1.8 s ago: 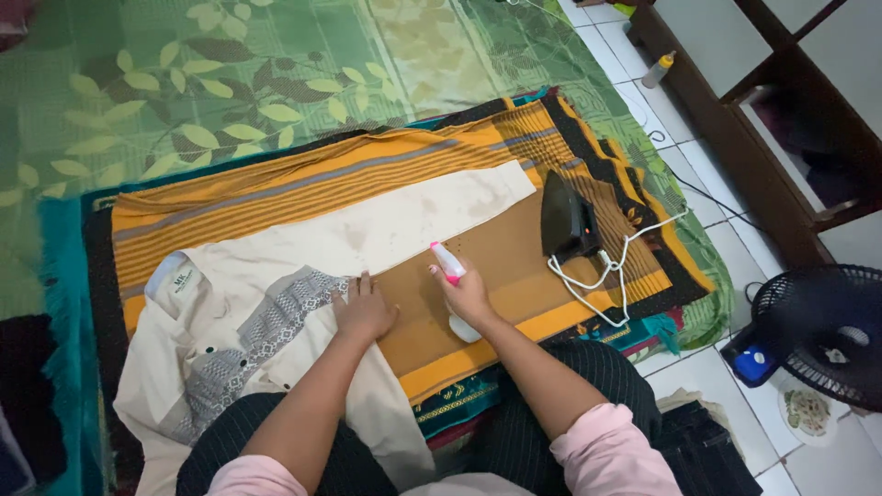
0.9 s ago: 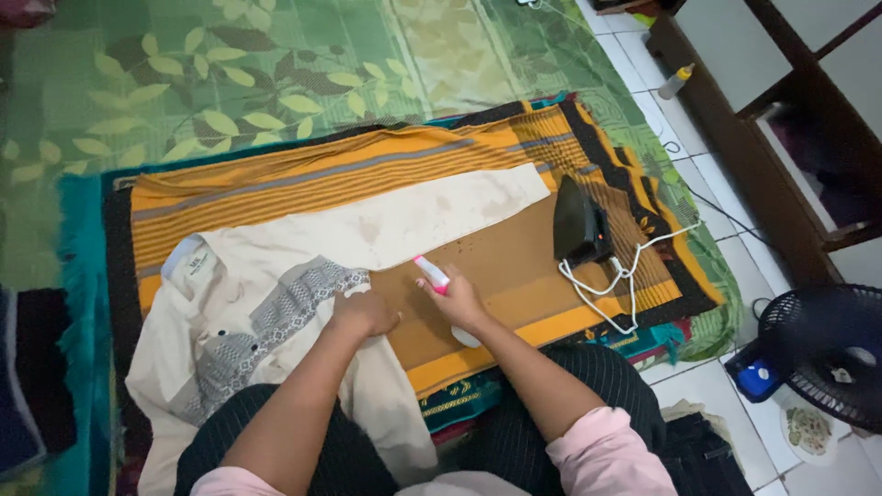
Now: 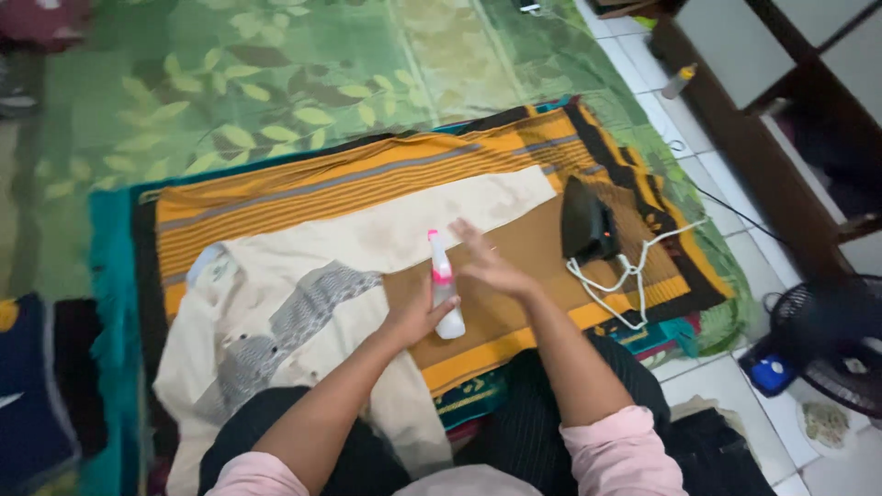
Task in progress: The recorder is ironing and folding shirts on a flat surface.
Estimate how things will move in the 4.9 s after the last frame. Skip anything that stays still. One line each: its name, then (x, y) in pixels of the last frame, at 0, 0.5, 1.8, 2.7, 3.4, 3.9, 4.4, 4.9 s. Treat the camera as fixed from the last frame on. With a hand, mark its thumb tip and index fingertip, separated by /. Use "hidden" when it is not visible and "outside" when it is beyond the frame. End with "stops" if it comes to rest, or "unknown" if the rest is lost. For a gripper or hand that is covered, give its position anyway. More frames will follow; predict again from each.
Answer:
white spray bottle with pink nozzle: (445, 293) (490, 321) (455, 347) stops
black clothes iron: (587, 223) (567, 234) (358, 243) (416, 251) (348, 224) (401, 246) (352, 226) (385, 252)
left hand: (456, 303)/(438, 266) (500, 310)/(485, 294) (333, 267)/(311, 246) (342, 262)/(326, 244) (344, 267)/(321, 246) (347, 267)/(322, 247) (346, 267)/(321, 247) (342, 265)/(314, 246)
right hand: (465, 268)/(460, 222) (602, 244)/(599, 244) (357, 240)/(386, 230) (419, 248)/(446, 235) (344, 218)/(374, 217) (402, 243)/(429, 233) (352, 216)/(382, 212) (384, 245)/(413, 239)

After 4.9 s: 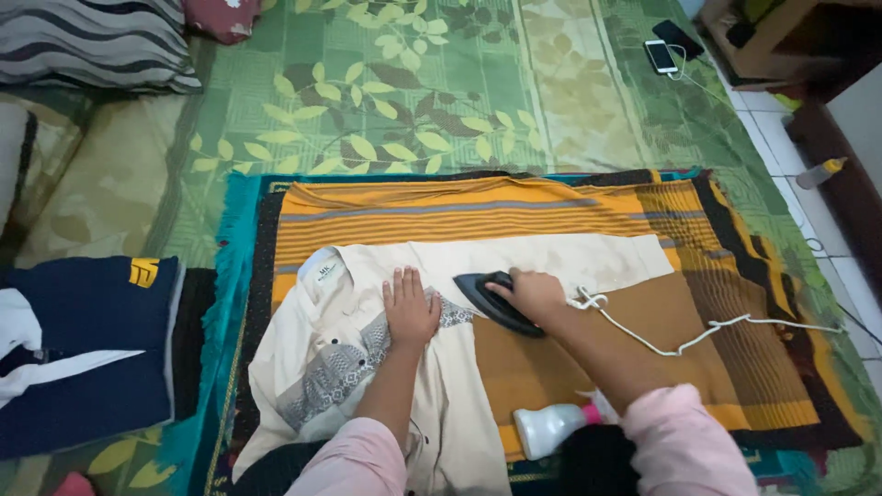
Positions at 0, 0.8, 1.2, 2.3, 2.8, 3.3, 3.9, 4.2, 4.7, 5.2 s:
black clothes iron: (498, 300) (493, 287) (583, 278) (566, 268) (585, 285) (531, 253) (616, 284) (617, 262) (611, 269) (594, 270)
left hand: (436, 294)/(413, 268) (433, 287)/(423, 275) (453, 295)/(440, 275) (450, 298)/(435, 269) (449, 297)/(433, 269) (449, 295)/(434, 269) (482, 287)/(472, 261) (522, 296)/(504, 265) (516, 291)/(505, 267) (512, 291)/(503, 271)
right hand: (487, 286)/(516, 285) (484, 276)/(510, 267) (573, 257)/(599, 260) (556, 252)/(585, 253) (580, 274)/(603, 264) (521, 237)/(548, 238) (607, 266)/(638, 270) (614, 239)/(643, 247) (617, 233)/(631, 250) (595, 235)/(610, 251)

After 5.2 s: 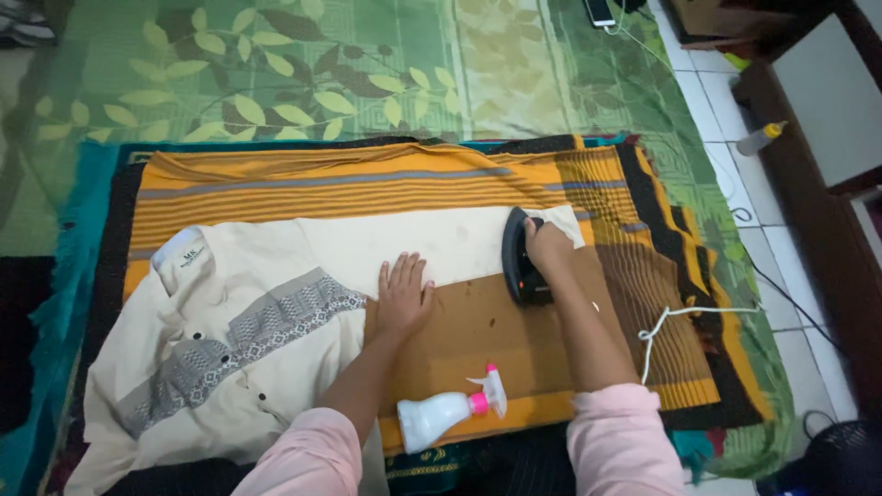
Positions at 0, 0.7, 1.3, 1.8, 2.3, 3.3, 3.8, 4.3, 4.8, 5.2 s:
black clothes iron: (525, 258) (533, 282) (575, 248) (500, 251) (529, 258) (447, 271) (444, 236) (350, 240) (381, 282) (338, 250)
left hand: (429, 284)/(421, 261) (424, 282)/(421, 261) (428, 284)/(428, 265) (431, 284)/(425, 265) (429, 283)/(423, 265) (353, 296)/(339, 270) (350, 295)/(335, 272) (342, 290)/(326, 278) stops
right hand: (526, 220)/(542, 237) (528, 252)/(552, 261) (573, 218)/(598, 237) (491, 228)/(516, 235) (522, 231)/(549, 238) (443, 276)/(458, 246) (427, 233)/(449, 215) (325, 222)/(360, 218) (360, 267)/(394, 261) (318, 232)/(350, 227)

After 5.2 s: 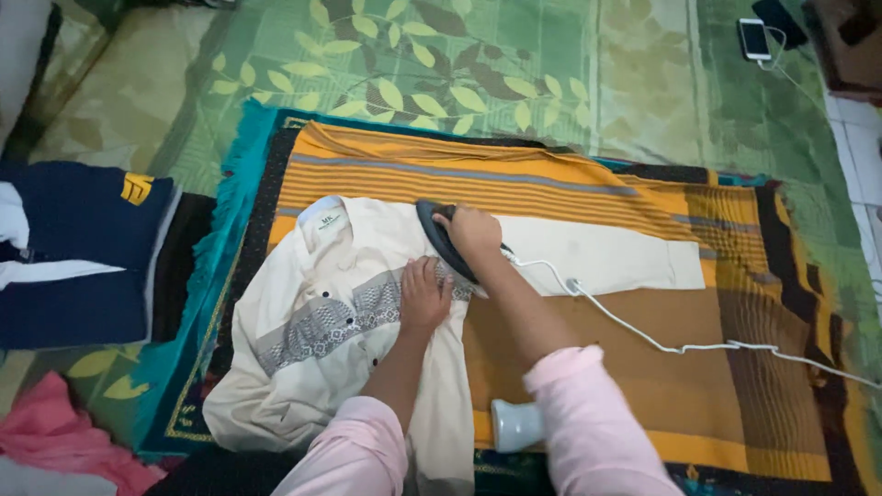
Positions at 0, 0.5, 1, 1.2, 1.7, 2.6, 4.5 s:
black clothes iron: (449, 240) (624, 273) (718, 309) (741, 340) (770, 335) stops
cream shirt with grey patterned band: (386, 304) (386, 304) (386, 304) (386, 304) (382, 314) outside (512, 33)
left hand: (449, 279)/(433, 258) (463, 285)/(448, 251) (463, 285)/(443, 247) (429, 275)/(422, 251) (303, 282)/(285, 271) outside/(68, 179) unknown
right hand: (436, 219)/(464, 220) (621, 243)/(650, 257) (727, 281)/(763, 305) (758, 307)/(788, 330) (582, 265)/(588, 251) (474, 372)/(489, 323) outside

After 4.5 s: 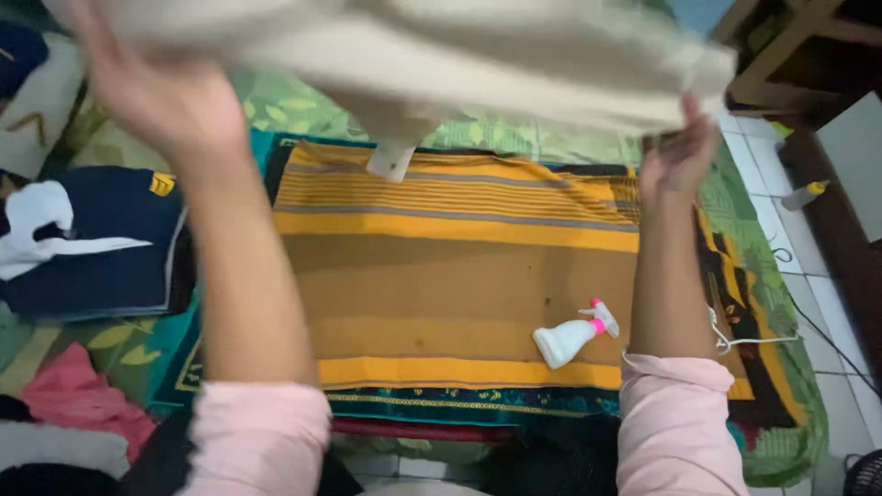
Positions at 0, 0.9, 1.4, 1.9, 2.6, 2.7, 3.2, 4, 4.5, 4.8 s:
white spray bottle with pink nozzle: (573, 336) (573, 336) (561, 343) (556, 315) (472, 342) (473, 351) (455, 354) (456, 342) (502, 351) (531, 360)
cream shirt with grey patterned band: (413, 55) (392, 230) (382, 225) stops
right hand: (684, 125)/(687, 100) (596, 280)/(606, 261) (566, 312)/(582, 311) (552, 285)/(567, 274) (472, 296)/(465, 275) (469, 309)/(467, 290) (443, 311)/(451, 301) (443, 312)/(448, 308) (495, 316)/(503, 317) (525, 326)/(534, 331)

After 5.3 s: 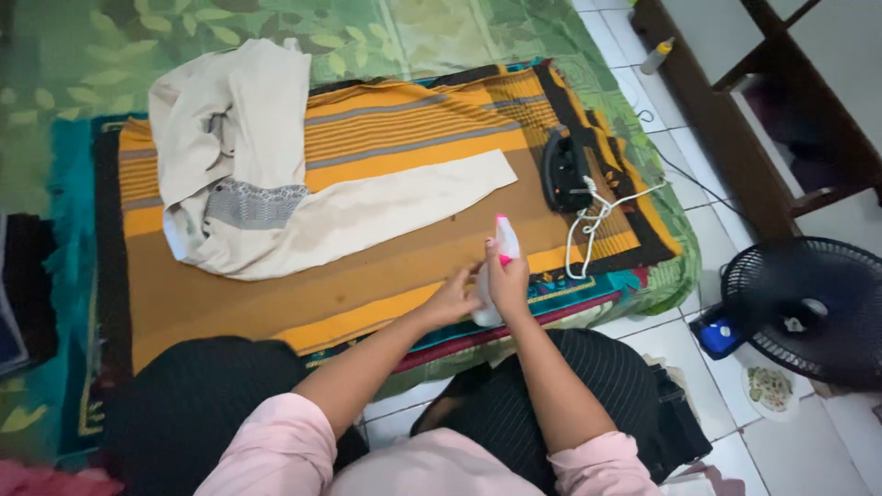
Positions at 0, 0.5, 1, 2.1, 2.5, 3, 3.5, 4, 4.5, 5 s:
white spray bottle with pink nozzle: (496, 276) (385, 242) (37, 329) (63, 357) stops
black clothes iron: (565, 171) (573, 193) (521, 177) (362, 207) (319, 207) (285, 246) (341, 206) (337, 220) (321, 238) (374, 199)
left hand: (480, 294)/(481, 267) (397, 263)/(379, 231) (80, 343)/(9, 329) (264, 298)/(269, 290) (262, 301)/(265, 294) (244, 301)/(249, 292) (248, 298)/(248, 291) (247, 298)/(243, 294) (246, 307)/(246, 299) (247, 306)/(264, 286)
right hand: (489, 242)/(495, 239) (572, 173)/(586, 159) (522, 173)/(523, 165) (357, 211)/(386, 199) (322, 222)/(347, 200) (294, 260)/(311, 231) (333, 212)/(356, 197) (329, 224)/(364, 209) (321, 243)/(346, 224) (359, 187)/(391, 184)

